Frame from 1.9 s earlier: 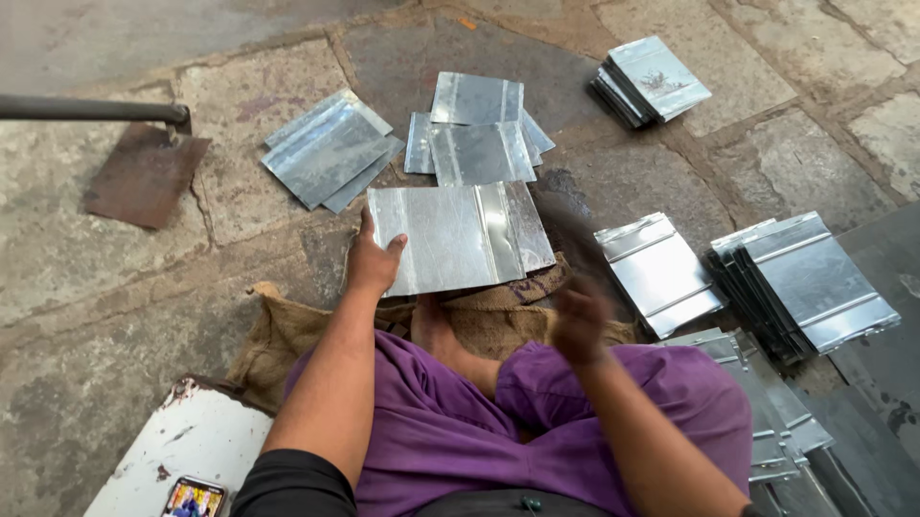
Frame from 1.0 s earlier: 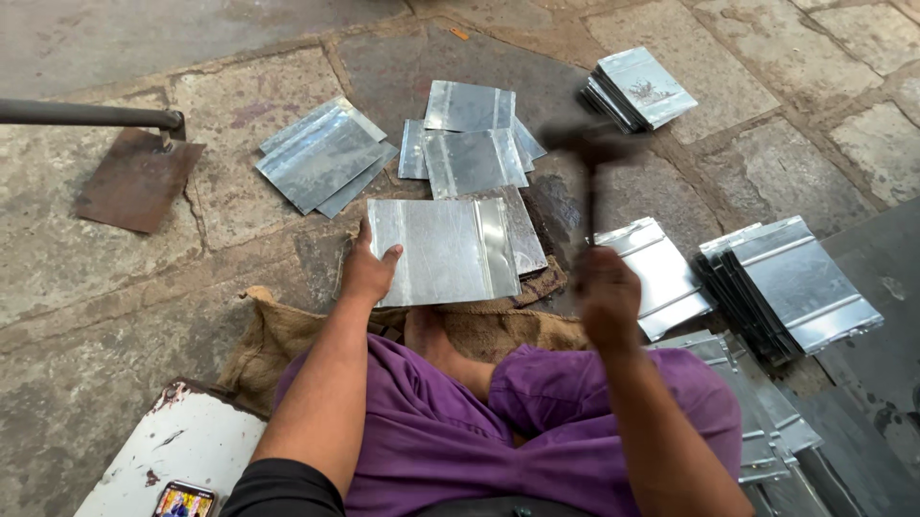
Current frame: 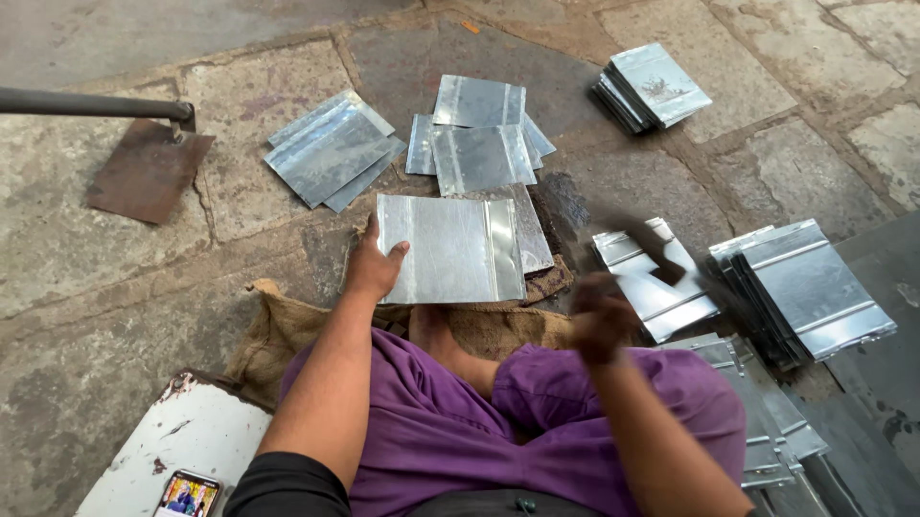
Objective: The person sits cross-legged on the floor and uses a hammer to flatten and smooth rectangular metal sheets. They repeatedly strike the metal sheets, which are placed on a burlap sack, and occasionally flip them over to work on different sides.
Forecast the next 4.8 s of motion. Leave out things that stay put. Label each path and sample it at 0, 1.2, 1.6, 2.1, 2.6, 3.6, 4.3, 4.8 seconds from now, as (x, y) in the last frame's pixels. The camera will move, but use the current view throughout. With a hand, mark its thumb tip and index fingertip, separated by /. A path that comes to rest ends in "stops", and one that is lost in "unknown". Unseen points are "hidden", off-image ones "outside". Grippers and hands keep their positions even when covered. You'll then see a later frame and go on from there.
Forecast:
ball-peen hammer: (632, 253) (813, 328) (589, 174) (528, 221) (551, 231) (701, 185) (677, 218) (517, 204)
left hand: (405, 246)/(369, 212) (407, 247)/(373, 214) (403, 246)/(370, 213) (403, 245)/(369, 214) (402, 248)/(375, 215) (403, 246)/(375, 212) (406, 246)/(382, 213) (395, 250)/(383, 226)
right hand: (600, 289)/(582, 280) (644, 291)/(626, 284) (604, 241)/(583, 266) (546, 264)/(540, 282) (550, 275)/(548, 276) (657, 251)/(624, 240) (623, 252)/(601, 247) (534, 250)/(532, 257)

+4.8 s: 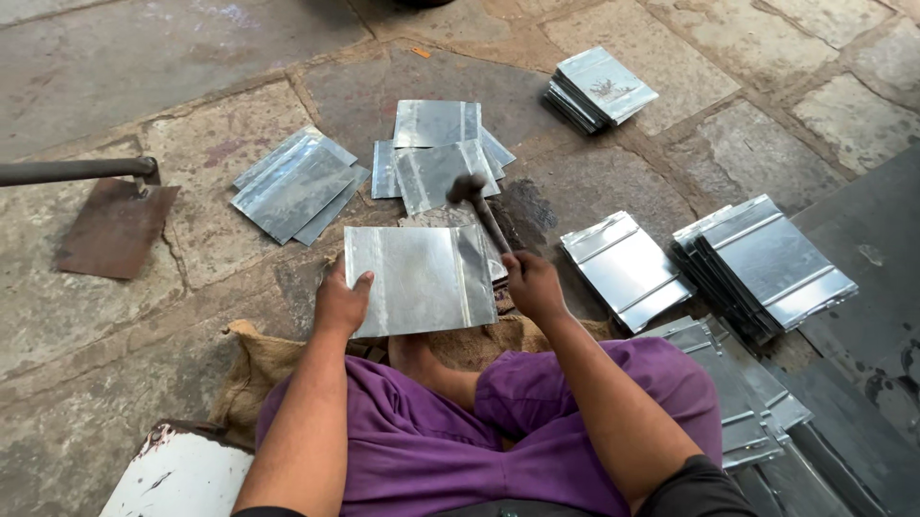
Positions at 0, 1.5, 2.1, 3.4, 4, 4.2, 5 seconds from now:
ball-peen hammer: (484, 214) (568, 230) (608, 263) (513, 256) (484, 274) (603, 257) (542, 259)
shiny rectangular metal sheet: (420, 280) (431, 263) (404, 240) (410, 237) (408, 244) (413, 249) (414, 251)
left hand: (370, 274)/(356, 251) (384, 259)/(363, 274) (378, 248)/(331, 260) (382, 251)/(338, 248) (381, 257)/(341, 246) (384, 259)/(336, 250) (384, 264)/(330, 250)
right hand: (505, 257)/(507, 263) (563, 259)/(548, 260) (567, 295)/(569, 274) (523, 295)/(520, 284) (508, 295)/(508, 287) (586, 290)/(575, 266) (537, 286)/(534, 278)

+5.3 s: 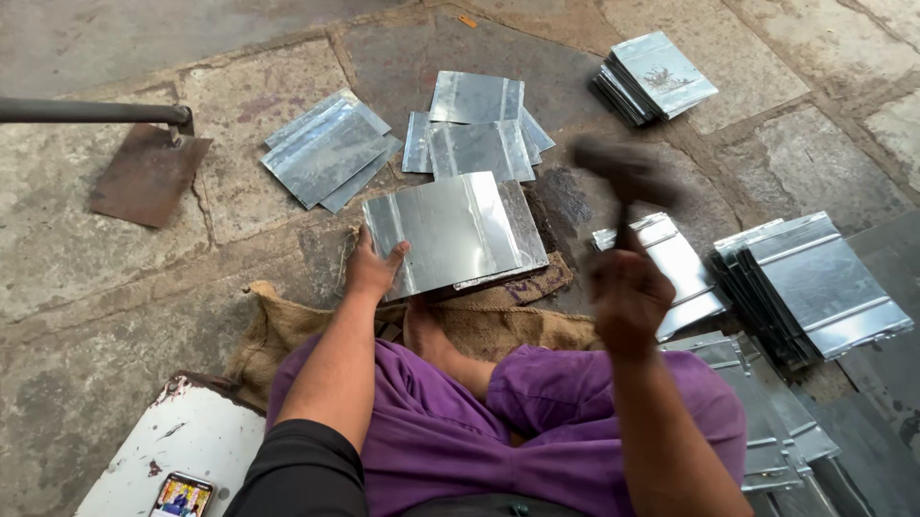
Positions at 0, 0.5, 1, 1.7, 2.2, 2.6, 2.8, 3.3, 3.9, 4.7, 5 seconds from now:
ball-peen hammer: (625, 208) (554, 220) (532, 233) (607, 203) (556, 213) (550, 248) (553, 213) (550, 221) (540, 213) (674, 242) (526, 213)
shiny rectangular metal sheet: (441, 234) (443, 237) (449, 231) (447, 242) (449, 248) (449, 247) (450, 246) (451, 251) (452, 257) stops
left hand: (411, 246)/(360, 224) (411, 245)/(359, 222) (414, 248)/(362, 226) (411, 253)/(363, 228) (411, 253)/(364, 227) (412, 255)/(364, 232) (412, 257)/(366, 232) (412, 258)/(363, 232) (412, 263)/(362, 233) stops
right hand: (623, 259)/(603, 258) (563, 258)/(555, 251) (550, 263)/(548, 261) (605, 257)/(594, 257) (562, 253)/(555, 246) (555, 272)/(547, 260) (566, 257)/(564, 238) (550, 253)/(544, 264) (551, 250)/(543, 259) (627, 267)/(616, 238) (537, 246)/(534, 239)

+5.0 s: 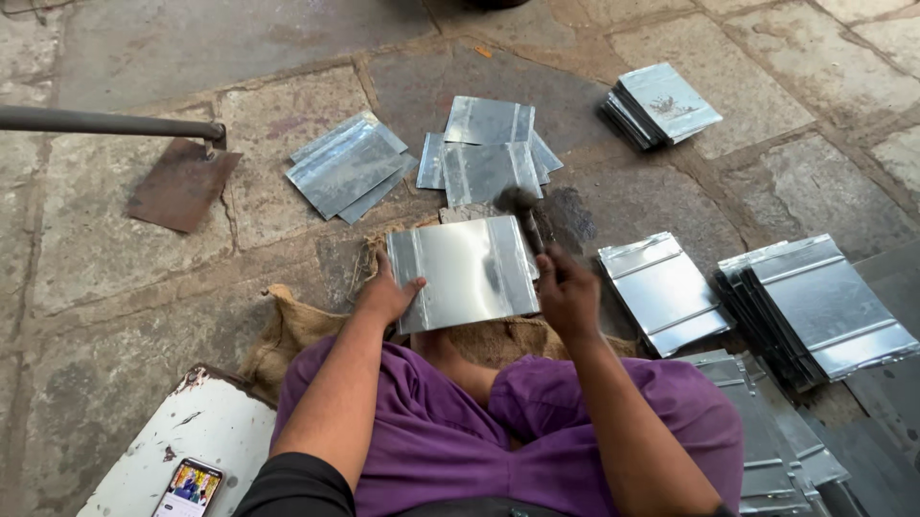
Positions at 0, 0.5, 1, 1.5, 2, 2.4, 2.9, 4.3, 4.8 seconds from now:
ball-peen hammer: (530, 227) (525, 240) (512, 255) (518, 227) (516, 238) (612, 218) (616, 210) (538, 244) (526, 268)
shiny rectangular metal sheet: (461, 273) (458, 275) (460, 283) (456, 285) (457, 285) (459, 276) (458, 273) (451, 258) (443, 248)
left hand: (424, 279)/(371, 245) (422, 286)/(371, 253) (424, 288)/(371, 257) (422, 291)/(369, 259) (417, 290)/(380, 277) (420, 282)/(380, 273) (418, 276)/(377, 267) (402, 253)/(375, 256) (396, 249)/(371, 256)
right hand: (541, 258)/(539, 252) (538, 264)/(537, 266) (535, 270)/(533, 266) (532, 253)/(528, 252) (529, 261)/(529, 258) (594, 260)/(585, 237) (599, 263)/(598, 235) (543, 280)/(541, 274) (540, 296)/(544, 289)

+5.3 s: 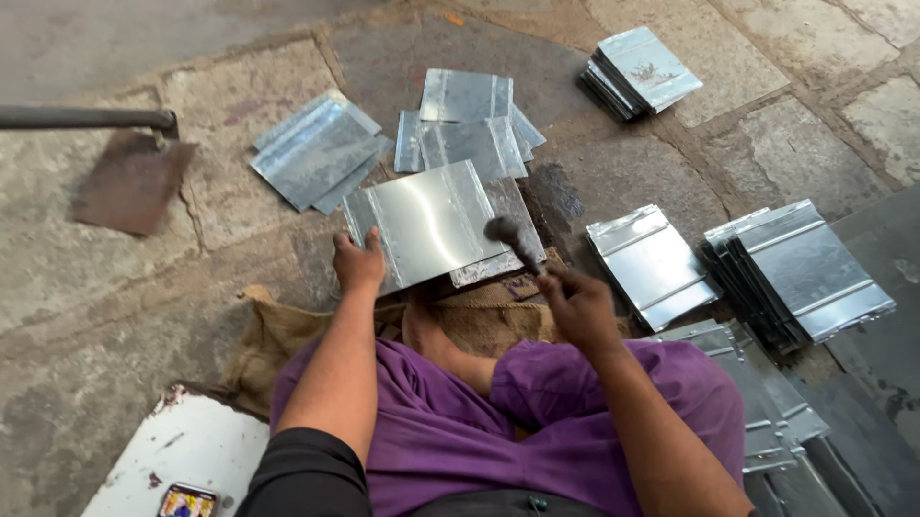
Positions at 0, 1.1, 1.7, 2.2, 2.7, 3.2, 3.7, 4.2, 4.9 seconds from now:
ball-peen hammer: (520, 250) (555, 223) (520, 231) (513, 223) (512, 216) (534, 219) (550, 223) (601, 217) (583, 220)
shiny rectangular metal sheet: (425, 227) (424, 236) (428, 243) (424, 242) (426, 249) (428, 245) (417, 229) (451, 238) (442, 242)
left hand: (375, 230)/(347, 235) (374, 234)/(349, 237) (376, 239)/(347, 241) (374, 242)/(350, 247) (374, 246)/(349, 248) (369, 242)/(365, 243) (361, 224)/(372, 222) (365, 258)/(400, 234) (407, 260)/(371, 250)
right hand: (546, 279)/(544, 269) (557, 258)/(552, 245) (538, 254)/(534, 260) (526, 244)/(527, 246) (527, 239)/(526, 235) (544, 239)/(542, 256) (551, 242)/(549, 256) (593, 228)/(580, 241) (561, 253)/(568, 231)

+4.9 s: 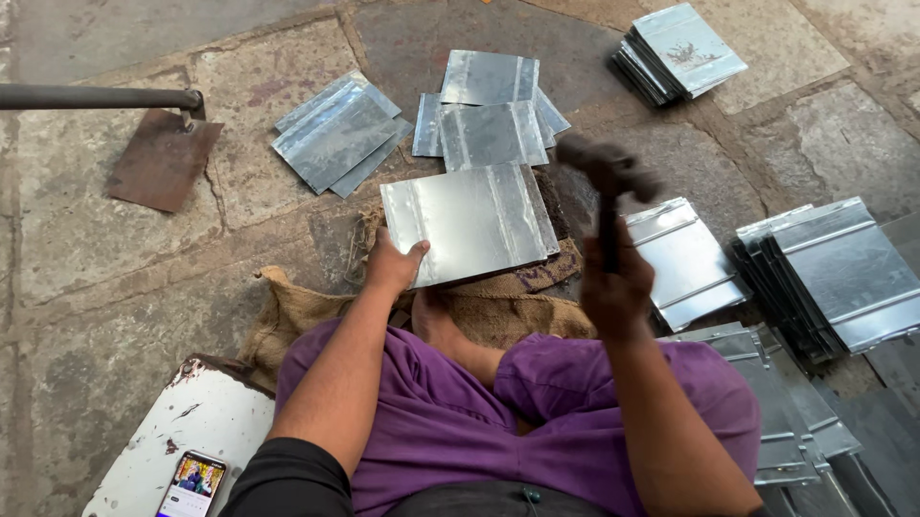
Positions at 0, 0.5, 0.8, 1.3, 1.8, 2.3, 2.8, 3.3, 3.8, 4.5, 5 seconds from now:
ball-peen hammer: (608, 208) (611, 195) (553, 194) (544, 197) (578, 222) (604, 212) (615, 210) (642, 204) (586, 204) (540, 242) (530, 218)
shiny rectangular metal sheet: (463, 225) (466, 230) (467, 234) (466, 237) (454, 229) (483, 249) (475, 233) (462, 210) (469, 214) (464, 209) (462, 228)
left hand: (426, 243)/(391, 232) (428, 250)/(386, 232) (429, 252)/(380, 230) (425, 253)/(381, 232) (378, 224)/(382, 225) (417, 238)/(422, 240) (419, 216)/(428, 220) (549, 237)/(520, 194) (431, 210)/(382, 191) (432, 214)/(385, 210) (429, 231)/(384, 221)
right hand: (582, 242)/(591, 220) (581, 231)/(590, 211) (557, 229)/(561, 215) (549, 235)/(552, 224) (575, 246)/(579, 246) (596, 234)/(590, 234) (609, 231)/(601, 233) (631, 221)/(621, 225) (577, 242)/(589, 228) (555, 272)/(561, 249) (545, 246)/(554, 222)

